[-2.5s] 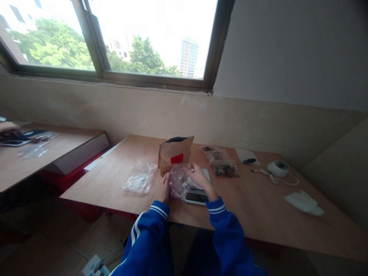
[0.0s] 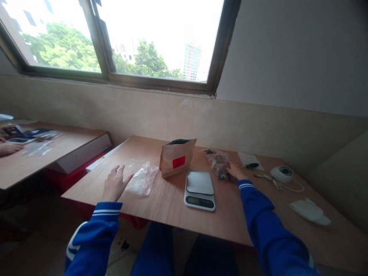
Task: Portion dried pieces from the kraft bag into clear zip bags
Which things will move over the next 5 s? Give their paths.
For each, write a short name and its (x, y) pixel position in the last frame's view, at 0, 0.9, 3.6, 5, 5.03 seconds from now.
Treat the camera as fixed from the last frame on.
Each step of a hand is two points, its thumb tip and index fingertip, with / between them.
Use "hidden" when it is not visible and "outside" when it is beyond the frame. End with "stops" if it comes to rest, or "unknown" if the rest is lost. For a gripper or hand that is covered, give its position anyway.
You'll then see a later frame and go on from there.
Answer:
clear zip bag for dark dried pieces: (221, 166) (176, 183) (179, 192) (179, 188) (179, 188)
left hand: (134, 173)/(127, 166) (190, 192)/(193, 197) (170, 183)/(174, 182) (171, 180)/(175, 181) (170, 180)/(175, 180)
right hand: (230, 167)/(227, 164) (196, 186)/(193, 187) (177, 194)/(179, 186) (180, 188)/(183, 177) (180, 188)/(183, 177)

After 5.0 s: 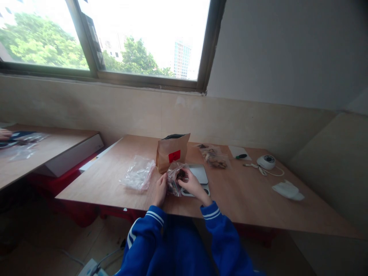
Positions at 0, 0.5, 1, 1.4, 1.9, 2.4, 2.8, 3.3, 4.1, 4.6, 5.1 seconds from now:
handful of dark dried pieces: (181, 175) (187, 171) (182, 128) (178, 131) hidden hidden hidden hidden hidden hidden hidden
pinch of dark dried strips: hidden hidden hidden hidden hidden hidden hidden hidden (185, 176) (190, 170) (184, 128)
left hand: (167, 173)/(171, 175) (165, 173)/(170, 175) (165, 173)/(169, 179) (166, 173)/(169, 177) (165, 173)/(169, 176) (164, 172)/(168, 174) (165, 174)/(169, 178) (170, 179)/(171, 173) (174, 178)/(172, 174) stops
right hand: (177, 180)/(178, 170) (184, 175)/(185, 169) (178, 133)/(180, 126) (175, 136)/(172, 126) (181, 141)/(176, 135) (182, 174)/(177, 175) (175, 189)/(176, 186) (181, 181)/(181, 177) (181, 181)/(180, 177) (185, 173)/(186, 169) (180, 130)/(181, 126)

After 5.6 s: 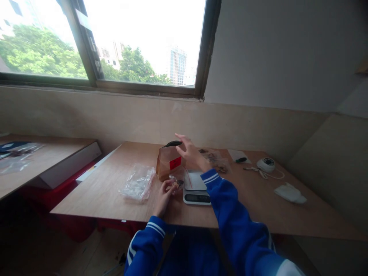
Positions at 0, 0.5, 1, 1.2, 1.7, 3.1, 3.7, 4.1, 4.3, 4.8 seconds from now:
clear zip bag for dark dried pieces: (179, 181) (181, 181) (179, 179) (180, 180) (181, 182) (179, 188) (184, 182) (171, 180) (162, 178) (136, 179)
left hand: (175, 186)/(174, 182) (177, 186)/(175, 182) (177, 187)/(175, 185) (177, 187)/(176, 185) (176, 186)/(175, 185) (173, 186)/(173, 186) (167, 182)/(174, 183) (164, 177)/(165, 177) (152, 177)/(152, 177) (133, 171)/(119, 169)
right hand: (178, 147)/(174, 136) (190, 177)/(189, 177) (183, 181)/(185, 178) (181, 186)/(185, 179) (181, 187)/(181, 185) (186, 171)/(187, 170) (191, 167)/(193, 161) (176, 187)/(175, 183) (171, 200)/(170, 198) (213, 171)/(211, 170)

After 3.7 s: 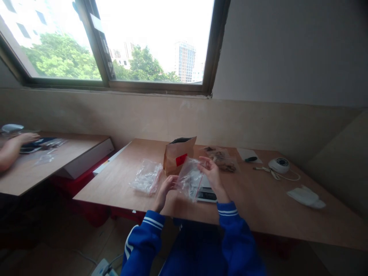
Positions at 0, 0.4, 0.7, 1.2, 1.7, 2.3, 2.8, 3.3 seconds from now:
clear zip bag for dark dried pieces: (189, 179) (176, 175) (168, 174) (144, 174) (146, 173) (147, 178) stops
clear zip bag for mixed dried pieces: (225, 162) (225, 162) (225, 162) (225, 162) (217, 174) (201, 201) (190, 184) (180, 189)
left hand: (173, 178)/(179, 179) (170, 172)/(171, 172) (158, 172)/(159, 172) (141, 166)/(129, 164) (156, 176)/(157, 171) (194, 200)/(192, 201) (196, 201)/(193, 196) (187, 197)/(188, 203)
right hand: (197, 164)/(199, 158) (181, 182)/(181, 179) (176, 194)/(176, 193) (220, 169)/(218, 168) unknown

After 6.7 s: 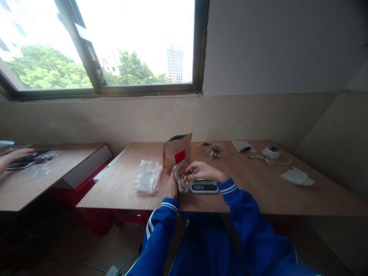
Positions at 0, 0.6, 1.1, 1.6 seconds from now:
handful of tan and brown dried pieces: (190, 174) (180, 134) hidden hidden
right hand: (188, 178)/(185, 173) (181, 138)/(178, 135) (185, 134)/(175, 130) (181, 133)/(173, 135)

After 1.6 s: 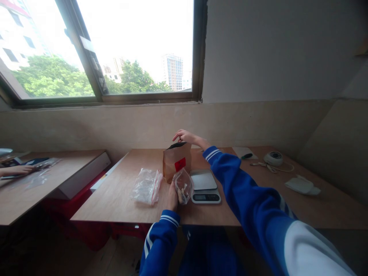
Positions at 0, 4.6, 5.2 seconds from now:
small tan dried piece: hidden (181, 176) (180, 144)
right hand: (182, 140)/(173, 142) (182, 181)/(182, 181) (180, 141)/(179, 140)

